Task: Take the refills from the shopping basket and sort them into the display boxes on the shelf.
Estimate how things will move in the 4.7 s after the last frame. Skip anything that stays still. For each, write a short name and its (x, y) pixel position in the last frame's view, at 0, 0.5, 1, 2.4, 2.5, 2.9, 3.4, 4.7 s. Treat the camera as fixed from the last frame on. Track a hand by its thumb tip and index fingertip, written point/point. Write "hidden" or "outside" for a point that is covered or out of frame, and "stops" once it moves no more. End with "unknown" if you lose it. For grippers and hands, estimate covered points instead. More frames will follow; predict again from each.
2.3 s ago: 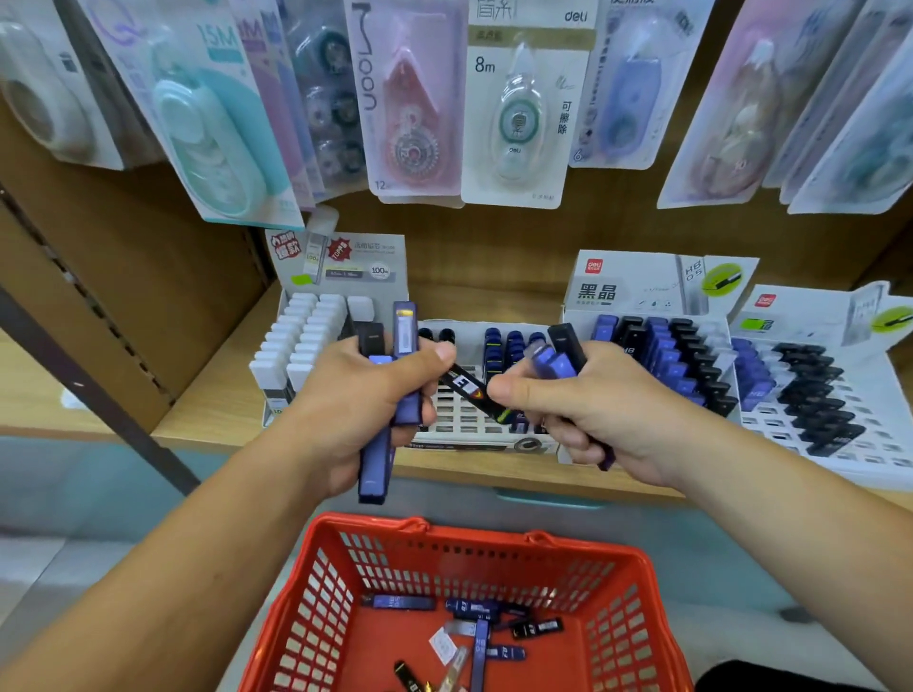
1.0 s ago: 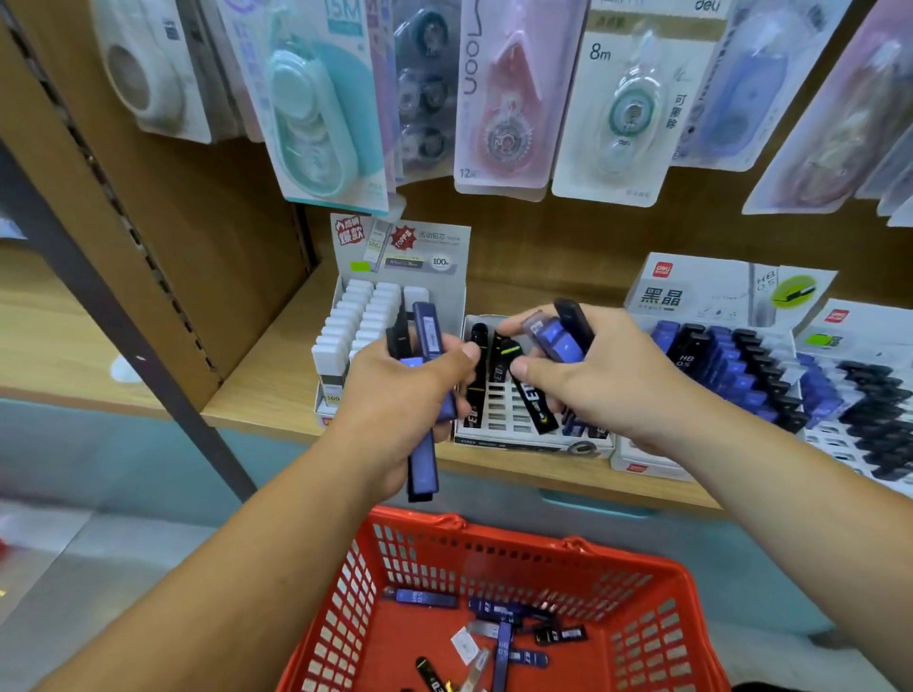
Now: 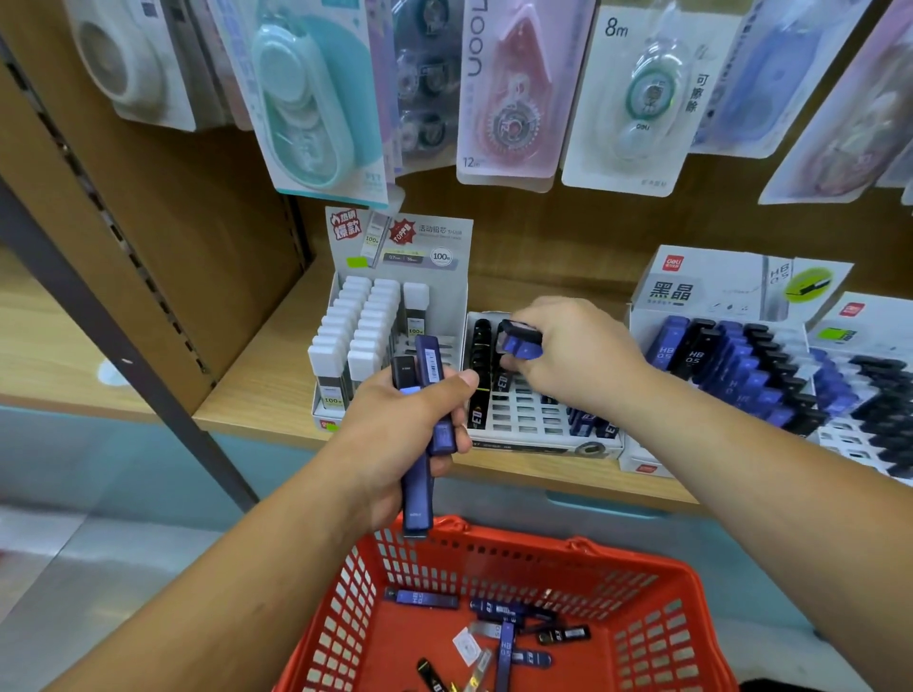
bunch of blue and black lead refills: (422, 428) (474, 396) (489, 400) (487, 399) (461, 385) (516, 421) (484, 406) (535, 423)
bunch of blue, black and clear lead refills: (519, 341) (567, 390) (639, 390) (642, 449) (649, 443) (637, 425) (605, 445) (688, 461)
black HB lead refill case: (521, 332) (561, 366) (635, 349) (578, 380) (551, 352) (607, 406) (572, 413) (669, 422)
left hand: (476, 376)/(464, 381) (542, 350)/(531, 350) (555, 370)/(545, 365) (543, 354)/(536, 360) (514, 334)/(508, 347) (582, 375)/(569, 392) (492, 320)/(499, 364) (614, 394)/(595, 401)
right hand: (506, 358)/(516, 359) (529, 441)/(535, 439) (580, 358)/(571, 386) (591, 471)/(556, 470) (590, 443)/(569, 452) (568, 448)/(584, 447) (523, 443)/(524, 452) (623, 446)/(618, 463)

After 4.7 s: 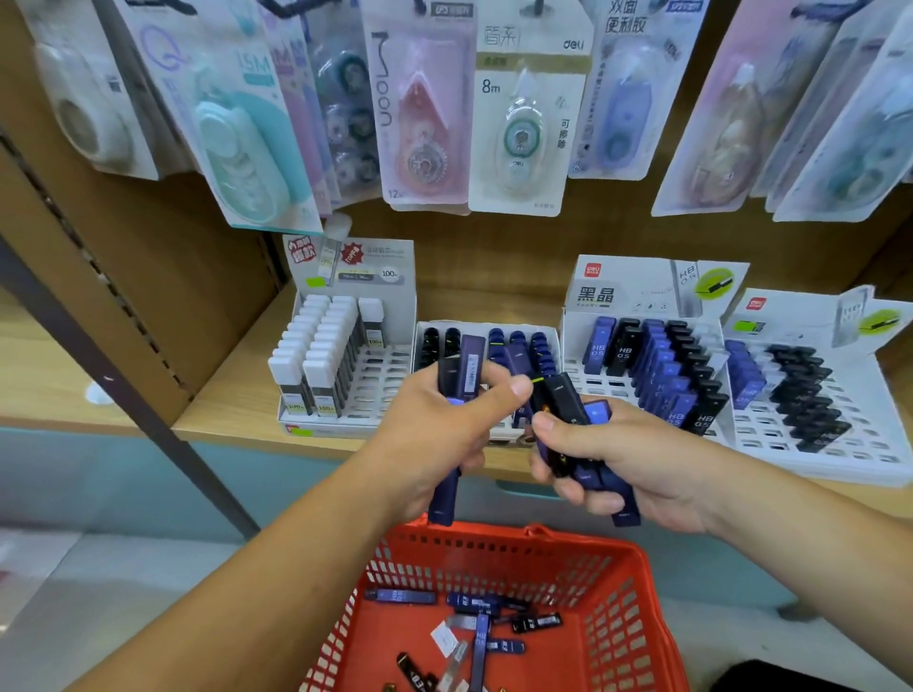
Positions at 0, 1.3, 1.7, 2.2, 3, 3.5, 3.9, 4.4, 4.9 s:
bunch of blue and black lead refills: (456, 414) (437, 338) (437, 343) (478, 312) (652, 328) (615, 310) (618, 326) (682, 326) (701, 343)
bunch of blue, black and clear lead refills: (585, 439) (561, 400) (576, 402) (613, 403) (747, 371) (742, 419) (749, 406) (747, 425) (732, 436)
black 2B lead refill case: (548, 421) (429, 398) (427, 399) (434, 404) stops
black HB lead refill case: (569, 407) (554, 372) (571, 374) (611, 382) (737, 341) (720, 379) (715, 383) (702, 409) (699, 419)
blue HB lead refill case: hidden (536, 374) (551, 377) (584, 385) (656, 381) (617, 351) (614, 360) hidden hidden
blue HB lead refill case: hidden hidden hidden hidden hidden (756, 445) (770, 432) (766, 437) (750, 450)
left hand: (523, 385)/(507, 392) (452, 359)/(451, 350) (446, 362)/(447, 354) (514, 329)/(502, 336) (673, 368)/(684, 330) (627, 332)/(623, 327) (608, 343)/(614, 344) (725, 375)/(695, 375) (740, 394)/(709, 385)
right hand: (528, 429)/(533, 446) (513, 384)/(522, 396) (529, 391)/(539, 400) (567, 403)/(580, 411) (690, 351)/(682, 356) (693, 390)/(677, 395) (700, 385)/(692, 398) (689, 408)/(688, 415) (677, 442)/(686, 442)

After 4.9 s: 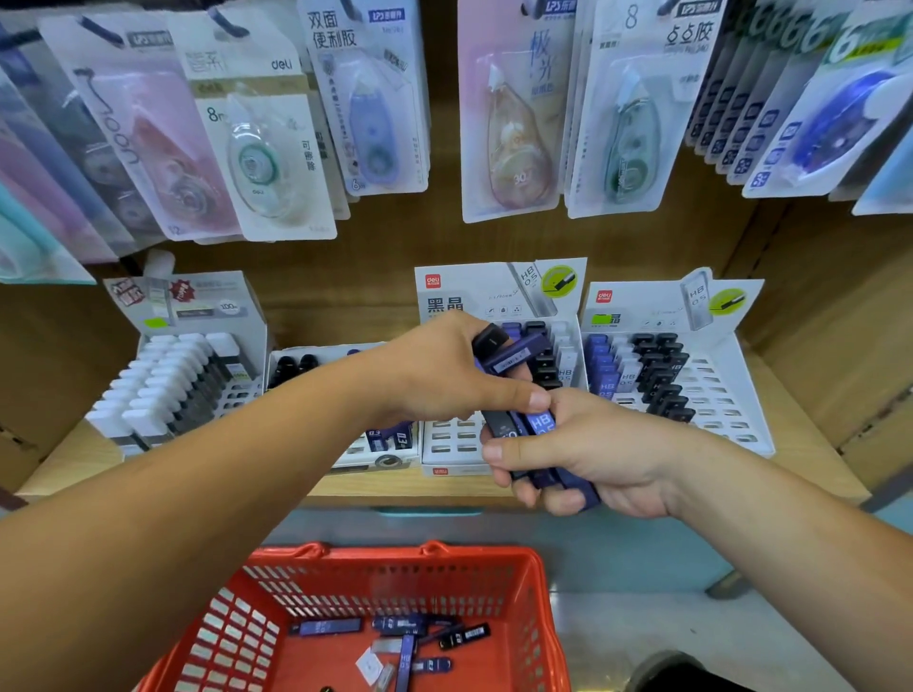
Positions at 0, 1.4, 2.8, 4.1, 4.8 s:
bunch of blue and black lead refills: (506, 351) (469, 339) (404, 439) hidden hidden
bunch of blue, black and clear lead refills: (536, 445) (558, 390) (478, 449) (568, 388) (572, 386)
black HB lead refill case: (505, 431) (557, 382) hidden (513, 344) (512, 343)
blue HB lead refill case: (558, 457) (464, 380) (446, 381) hidden hidden
blue HB lead refill case: hidden hidden (399, 512) (460, 374) (453, 391)
blue lead refill case with white label: hidden hidden (405, 426) (525, 348) (529, 350)
short black HB 0.5 refill case: hidden hidden (492, 486) (588, 434) (587, 430)
left hand: (544, 400)/(521, 392) (480, 353)/(464, 353) (409, 367)/(448, 415) (457, 364)/(459, 350) (446, 382)/(454, 375)
right hand: (482, 458)/(494, 456) (528, 390)/(514, 370) (419, 437)/(407, 445) (538, 375)/(529, 376) (541, 377)/(533, 376)

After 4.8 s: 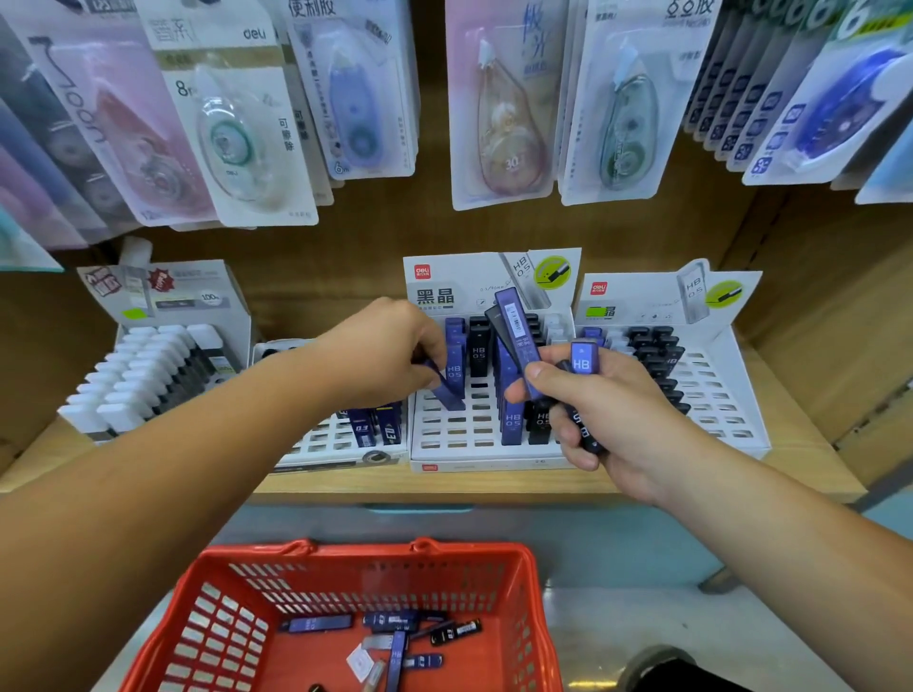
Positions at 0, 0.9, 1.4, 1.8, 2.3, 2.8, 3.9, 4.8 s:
bunch of blue, black and clear lead refills: (565, 380) (566, 373) (560, 376) (567, 375) (571, 377) (569, 378) (579, 343) (604, 363)
black HB lead refill case: (504, 335) (515, 337) (508, 348) (515, 345) (518, 351) (512, 352) (495, 367) (487, 352)
blue lead refill case with white label: (521, 342) (437, 342) (447, 345) (443, 377) (449, 382) (454, 393) hidden (458, 396)
short black HB 0.5 refill case: (581, 425) (570, 399) (567, 405) (574, 408) (573, 406) (573, 407) (565, 349) (595, 369)
left hand: (436, 376)/(445, 369) (445, 311)/(451, 328) (443, 318)/(450, 368) (428, 368)/(449, 340) (437, 365)/(453, 348) (448, 378)/(459, 363) (506, 372)/(517, 340) (476, 335)/(493, 324)
right hand: (533, 370)/(525, 369) (514, 361)/(524, 358) (517, 367)/(518, 369) (524, 366)/(526, 368) (526, 367)/(527, 367) (526, 368)/(526, 366) (523, 343)/(545, 333) (580, 331)/(560, 329)

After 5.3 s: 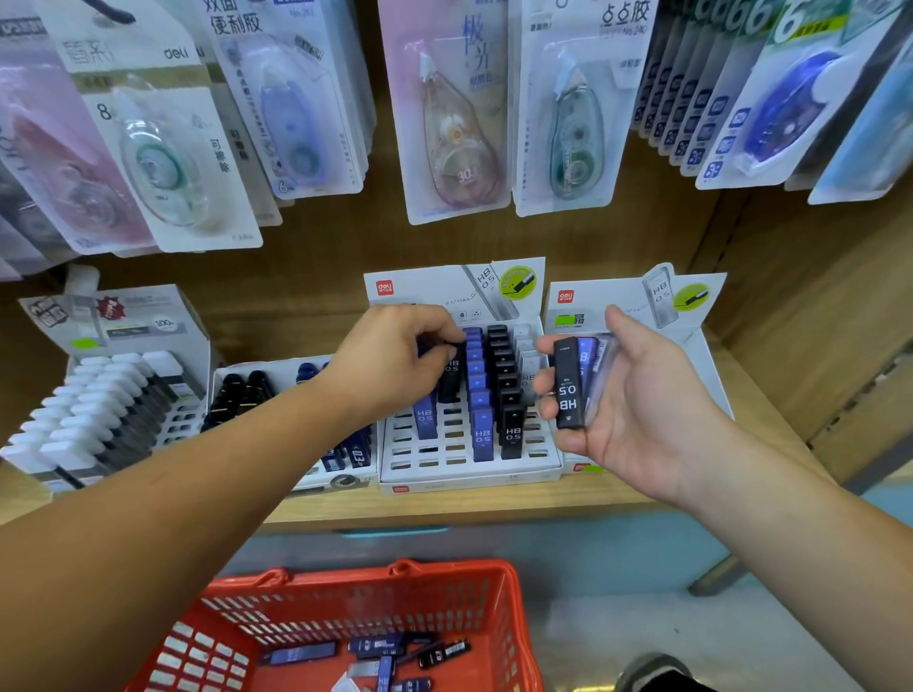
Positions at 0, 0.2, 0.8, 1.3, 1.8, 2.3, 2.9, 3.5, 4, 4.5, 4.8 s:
bunch of blue, black and clear lead refills: (582, 380) (581, 383) (567, 385) (599, 402) (702, 386) (710, 396) (722, 395) hidden hidden hidden hidden
short black HB 0.5 refill case: (568, 384) (570, 386) (556, 387) (582, 411) (620, 383) (664, 351) (648, 377) (672, 375) hidden hidden hidden
short blue HB 0.5 refill case: (586, 368) (588, 372) (571, 374) (589, 385) (681, 385) (687, 396) (686, 392) (662, 361) (569, 392) (577, 399) (567, 397)
clear lead refill case: (601, 374) (601, 384) (584, 387) (614, 398) (727, 377) (742, 398) (768, 396) (752, 374) (683, 365) (683, 366) (690, 356)
left hand: (447, 347)/(462, 339) (442, 345)/(453, 339) (453, 353)/(463, 353) (581, 395)/(590, 358) (609, 393)/(607, 388) (658, 333)/(672, 327) (658, 358)/(669, 360) (654, 336)/(660, 338) (572, 381)/(583, 370) (589, 385)/(583, 381) (583, 379)/(556, 384)
right hand: (597, 309)/(530, 346) (581, 329)/(534, 349) (559, 334)/(517, 348) (578, 387)/(542, 384) (681, 366)/(655, 372) (701, 408)/(685, 409) (711, 405)/(704, 399) (706, 368)/(687, 375) (678, 358)/(670, 378) (680, 350)/(662, 356) (684, 345)/(661, 347)

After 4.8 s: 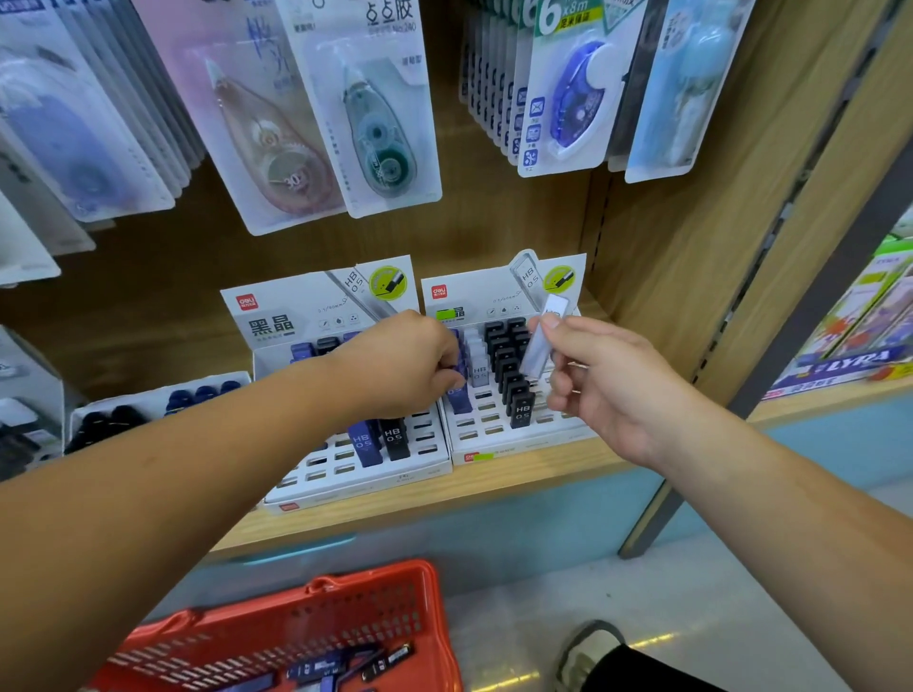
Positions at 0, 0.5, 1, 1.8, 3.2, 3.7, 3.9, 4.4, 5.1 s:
clear lead refill case: (544, 337) (508, 355) (478, 373) (429, 422) hidden hidden hidden hidden hidden
left hand: (461, 371)/(437, 379) (450, 380)/(450, 367) (414, 374)/(415, 365) (242, 621)/(247, 610) outside outside outside outside outside
right hand: (539, 327)/(525, 332) (525, 340)/(526, 333) (491, 355)/(481, 351) (285, 674)/(341, 672) outside outside outside outside outside

